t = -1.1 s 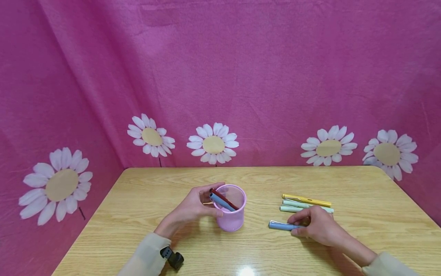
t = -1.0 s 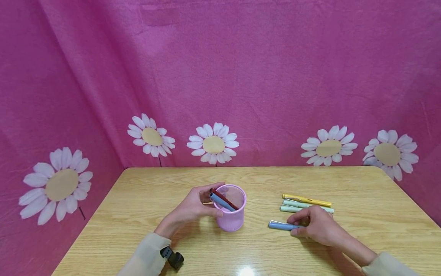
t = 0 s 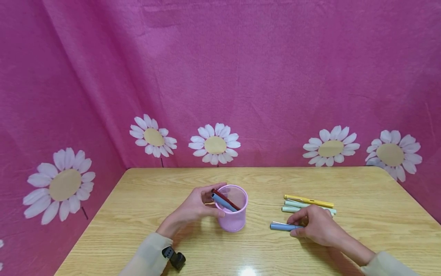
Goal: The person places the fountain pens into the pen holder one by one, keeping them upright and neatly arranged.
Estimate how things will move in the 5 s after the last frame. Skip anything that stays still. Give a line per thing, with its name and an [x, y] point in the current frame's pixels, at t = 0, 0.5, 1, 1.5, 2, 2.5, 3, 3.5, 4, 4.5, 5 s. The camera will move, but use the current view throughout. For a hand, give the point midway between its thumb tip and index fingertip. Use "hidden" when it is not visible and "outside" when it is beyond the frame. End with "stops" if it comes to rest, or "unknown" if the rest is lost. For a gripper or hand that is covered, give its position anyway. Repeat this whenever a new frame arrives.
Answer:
blue fountain pen: [294, 228] [292, 226] [291, 216] [286, 208] [281, 203] [274, 197] [264, 187] [251, 182] [240, 176] [234, 176] [233, 181]
right hand: [288, 227] [288, 224] [288, 214] [283, 207] [277, 201] [271, 195] [262, 187] [248, 179] [239, 174] [234, 174] [233, 177]

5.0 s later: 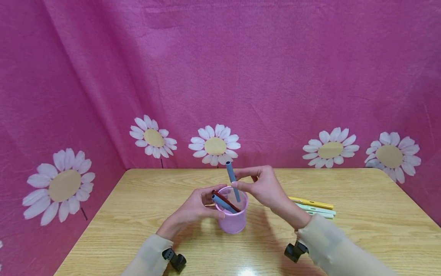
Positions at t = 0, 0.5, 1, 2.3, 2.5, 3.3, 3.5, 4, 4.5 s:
blue fountain pen: [234, 182] [235, 187] [236, 189] [227, 202] stops
pale green fountain pen: [318, 215] [318, 215] [318, 215] [318, 215] [318, 215] [318, 215] [318, 215] [307, 212] [304, 215]
right hand: [233, 178] [236, 183] [237, 187] [263, 198] [270, 201] [294, 209] [299, 210] [303, 212] [301, 214]

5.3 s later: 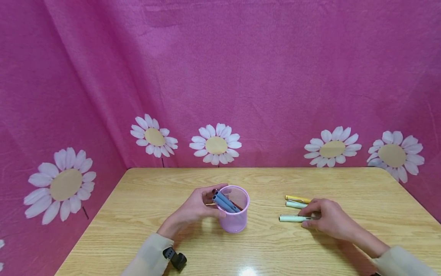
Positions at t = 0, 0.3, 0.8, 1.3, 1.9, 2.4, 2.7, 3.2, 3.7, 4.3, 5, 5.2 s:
pale green fountain pen: [305, 219] [303, 221] [300, 220] [296, 223] [295, 223] [293, 224] [293, 224] [293, 221] [291, 216] [287, 213] [281, 206] [277, 201]
right hand: [298, 217] [297, 220] [293, 219] [290, 221] [288, 221] [287, 222] [287, 221] [287, 219] [286, 214] [282, 209] [275, 201] [273, 198]

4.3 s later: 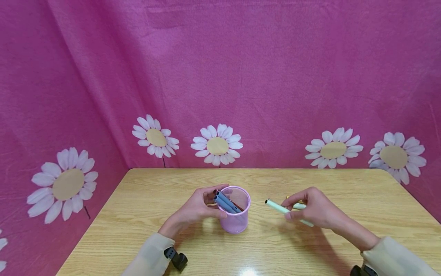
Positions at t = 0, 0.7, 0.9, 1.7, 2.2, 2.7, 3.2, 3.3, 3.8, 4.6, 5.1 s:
pale green fountain pen: [288, 212] [282, 206] [278, 202] [261, 189] [252, 181] [245, 178] [240, 180] [240, 180] [239, 182] [239, 186] [239, 189]
right hand: [283, 210] [276, 202] [274, 199] [259, 185] [251, 179] [245, 175] [241, 176] [241, 176] [240, 179] [240, 183] [239, 186]

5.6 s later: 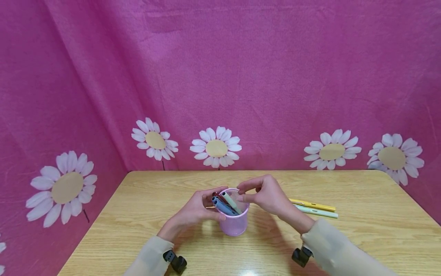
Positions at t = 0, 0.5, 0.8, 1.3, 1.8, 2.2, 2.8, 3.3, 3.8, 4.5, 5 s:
right hand: [240, 191] [257, 196] [272, 203] [288, 211] [300, 220] [307, 222] [311, 216] [307, 210] [306, 210] [303, 212] [303, 215]

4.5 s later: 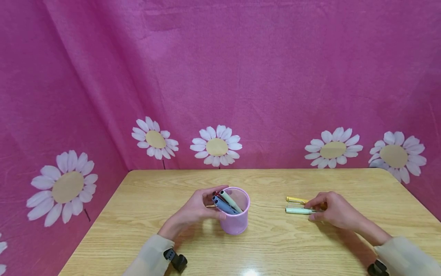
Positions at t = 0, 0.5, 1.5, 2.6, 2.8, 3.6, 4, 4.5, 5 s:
pale green fountain pen: [311, 212] [308, 214] [302, 219] [295, 220] [294, 220] [291, 221] [289, 220] [290, 217] [286, 213]
right hand: [304, 211] [303, 214] [296, 216] [292, 218] [291, 218] [290, 219] [289, 215] [289, 210] [286, 207]

